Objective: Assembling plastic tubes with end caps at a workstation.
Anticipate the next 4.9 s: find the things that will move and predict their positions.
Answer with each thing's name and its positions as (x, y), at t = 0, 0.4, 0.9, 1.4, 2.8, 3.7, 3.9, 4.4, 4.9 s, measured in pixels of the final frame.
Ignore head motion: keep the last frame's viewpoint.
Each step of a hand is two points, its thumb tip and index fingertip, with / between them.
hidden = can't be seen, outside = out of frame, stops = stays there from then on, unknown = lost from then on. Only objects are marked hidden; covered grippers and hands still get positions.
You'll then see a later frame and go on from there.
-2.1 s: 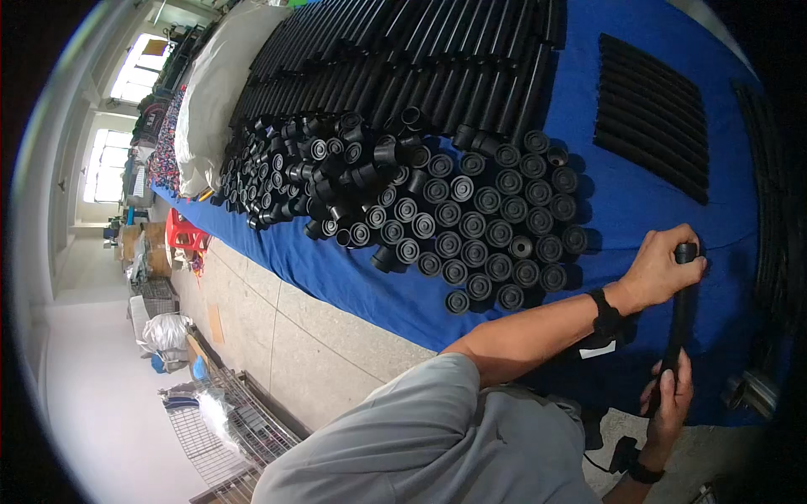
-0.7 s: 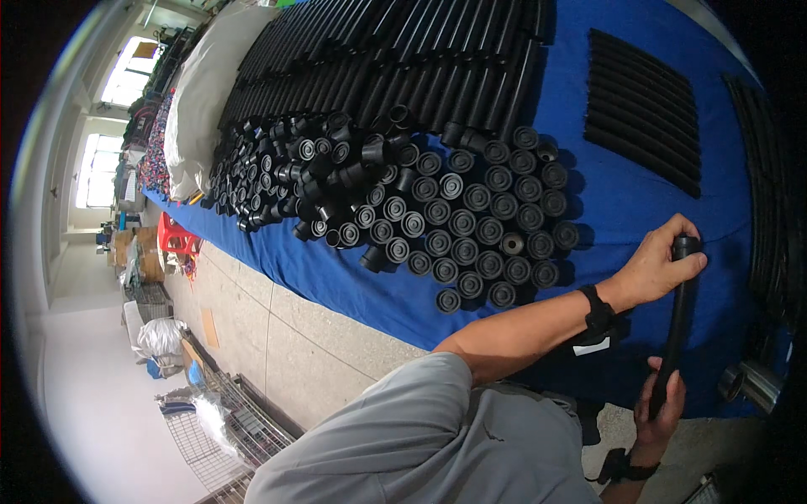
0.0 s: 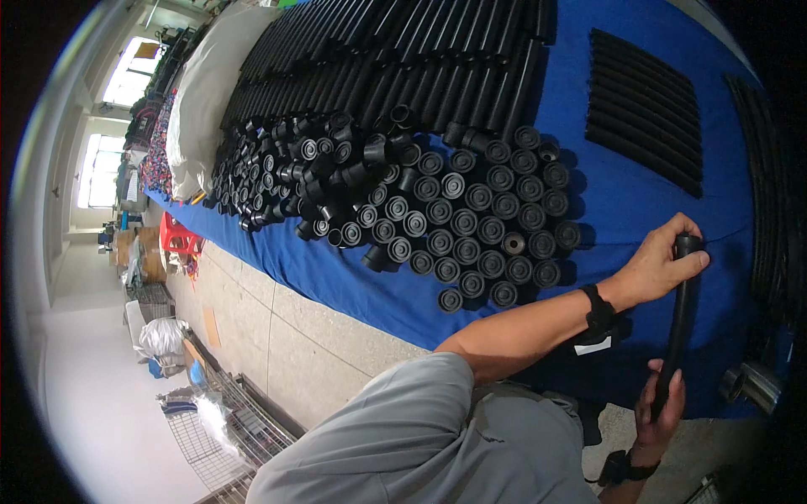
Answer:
black tube with end cap: (680, 328) (679, 325) (673, 326) (687, 320) (774, 237) (785, 247) (781, 240) hidden hidden
black plastic tube: (646, 164) (646, 164) (646, 164) (646, 164) (646, 164) (646, 164) (646, 164) (636, 181) (674, 273)
left hand: (704, 259)/(694, 244) (705, 255)/(694, 243) (701, 252)/(692, 237) (689, 247)/(687, 233) (692, 268)/(692, 254) (697, 284)/(695, 281) (696, 272)/(675, 297) (700, 276)/(673, 299) (704, 294)/(677, 307)
right hand: (678, 371)/(657, 362) (674, 372)/(667, 357) (675, 372)/(659, 358) (676, 369)/(653, 358) (762, 265)/(768, 271) (770, 262)/(780, 263) (739, 230)/(744, 213) (672, 210)/(674, 180) (672, 323)/(682, 304)

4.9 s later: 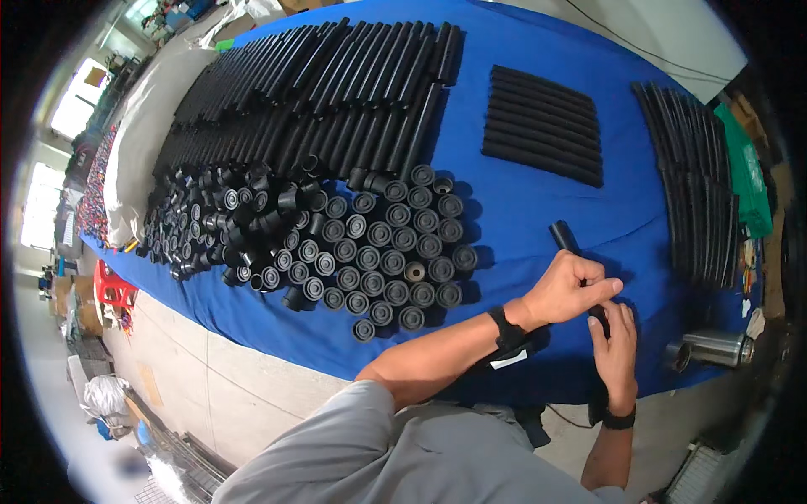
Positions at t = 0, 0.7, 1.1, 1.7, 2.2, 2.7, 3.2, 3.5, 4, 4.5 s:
black plastic tube: (583, 273) (567, 280) (572, 281) (619, 286) (609, 318) (650, 312) (611, 297) (607, 302) (613, 315) (626, 298)
round black end cap: (465, 257) (460, 265) (486, 257) (590, 266) (581, 295) (575, 318) (575, 315) (573, 320) (576, 323) (587, 271)
left hand: (615, 283)/(590, 301) (459, 266)/(464, 247) (481, 279)/(498, 248) (600, 246)/(601, 250) (598, 318)/(621, 303) (606, 309)/(615, 319) (609, 310)/(625, 284) (607, 315)/(624, 292) (612, 315)/(631, 305) (588, 254)/(607, 245)
right hand: (592, 319)/(599, 299) (579, 325)/(592, 302) (575, 328)/(595, 303) (615, 326)/(616, 314) (586, 344)/(614, 322) (634, 322)/(648, 310) (629, 321)/(607, 327) (605, 318)/(629, 295) (603, 345)/(623, 319) (610, 337)/(617, 328)

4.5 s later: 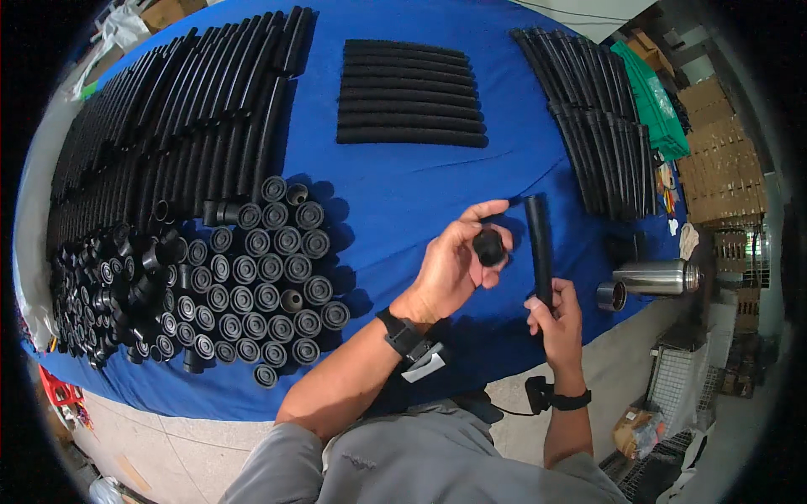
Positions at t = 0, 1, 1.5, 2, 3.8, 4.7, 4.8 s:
black plastic tube: (542, 258) (510, 297) (481, 299) (481, 301) (516, 282) (513, 282) (515, 295)
round black end cap: (489, 246) (462, 225) (452, 228) (454, 227) (487, 220) (480, 216) (480, 215)
left hand: (487, 228)/(507, 210) (430, 189)/(470, 209) (422, 186)/(466, 212) (434, 190)/(464, 224) (512, 223)/(494, 211) (504, 215)/(486, 210) (505, 216)/(491, 210)
right hand: (534, 301)/(540, 288) (527, 334)/(514, 321) (503, 339)/(488, 321) (494, 344)/(496, 313) (528, 324)/(532, 305) (538, 322)/(533, 302) (538, 327)/(517, 319)

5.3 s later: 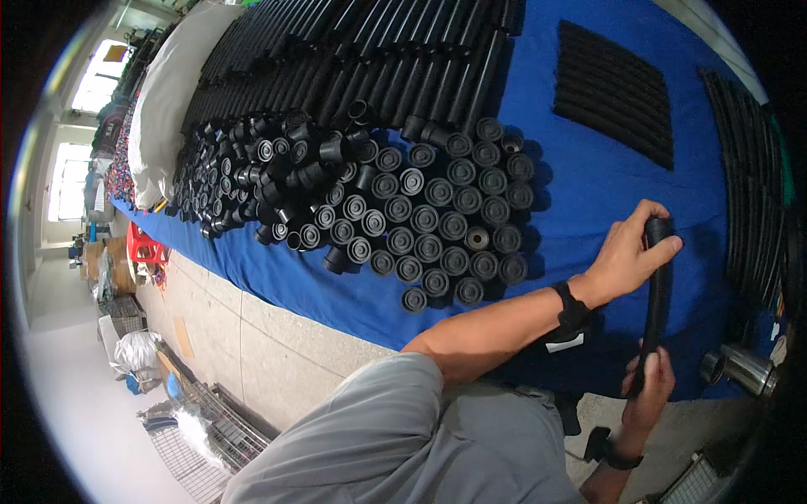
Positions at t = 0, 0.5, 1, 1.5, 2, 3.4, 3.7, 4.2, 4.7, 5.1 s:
black plastic tube: (656, 311) (652, 314) (655, 308) (656, 314) (657, 306) (620, 309) (615, 311) (617, 312) (740, 221) (735, 214)
round black end cap: (659, 229) (654, 228) (657, 231) (659, 228) (658, 227) (624, 246) (619, 245) (618, 244) (740, 170) (732, 165)
left hand: (675, 245)/(663, 222) (673, 240)/(661, 220) (675, 241)/(664, 222) (674, 239)/(664, 219) (674, 237)/(664, 218) (646, 219)/(646, 209) (639, 218)/(641, 204) (636, 210)/(641, 204) (646, 209)/(669, 235) (651, 218)/(667, 240)
right hand: (656, 354)/(644, 342) (651, 358)/(639, 347) (648, 354)/(643, 342) (653, 358)/(637, 345) (653, 352)/(644, 339) (602, 361)/(600, 347) (600, 358)/(598, 348) (608, 356)/(600, 348) (737, 252)/(747, 251) (733, 237)/(745, 237)

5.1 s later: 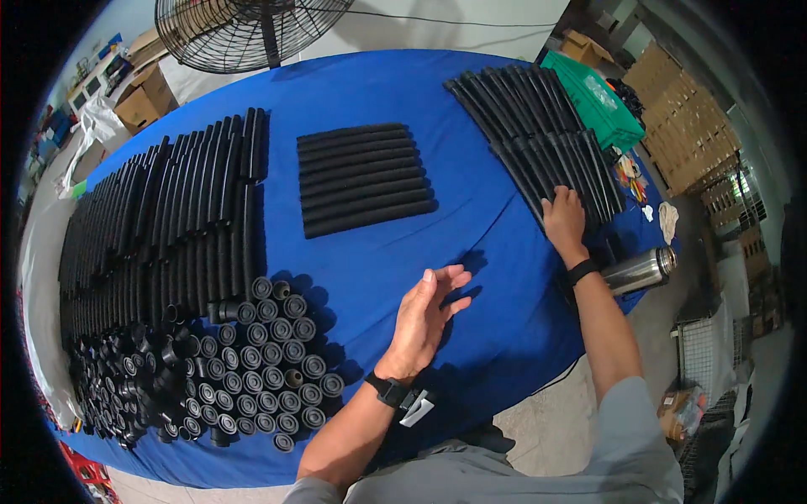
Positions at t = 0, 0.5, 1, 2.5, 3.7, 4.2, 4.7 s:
black plastic tube: (535, 180) (533, 177) (513, 181) hidden hidden hidden hidden
round black end cap: (509, 145) (507, 142) (487, 150) hidden hidden hidden hidden
left hand: (426, 269)/(459, 269) (444, 276)/(461, 271) (444, 277)/(460, 273) (451, 283)/(463, 278) stops
right hand: (544, 200)/(556, 189) (548, 200)/(553, 179) (524, 205)/(532, 177) unknown

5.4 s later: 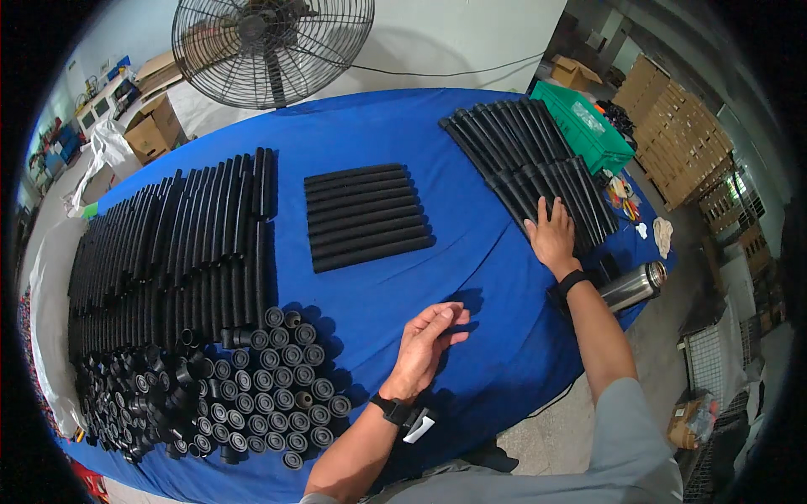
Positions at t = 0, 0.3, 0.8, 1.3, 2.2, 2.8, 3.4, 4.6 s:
right hand: (530, 221)/(544, 197) (525, 220)/(535, 197) (524, 222)/(533, 202) (530, 220)/(538, 208) (529, 221)/(532, 203) (518, 227)/(527, 205) (521, 287)/(526, 284) (453, 269)/(442, 235)

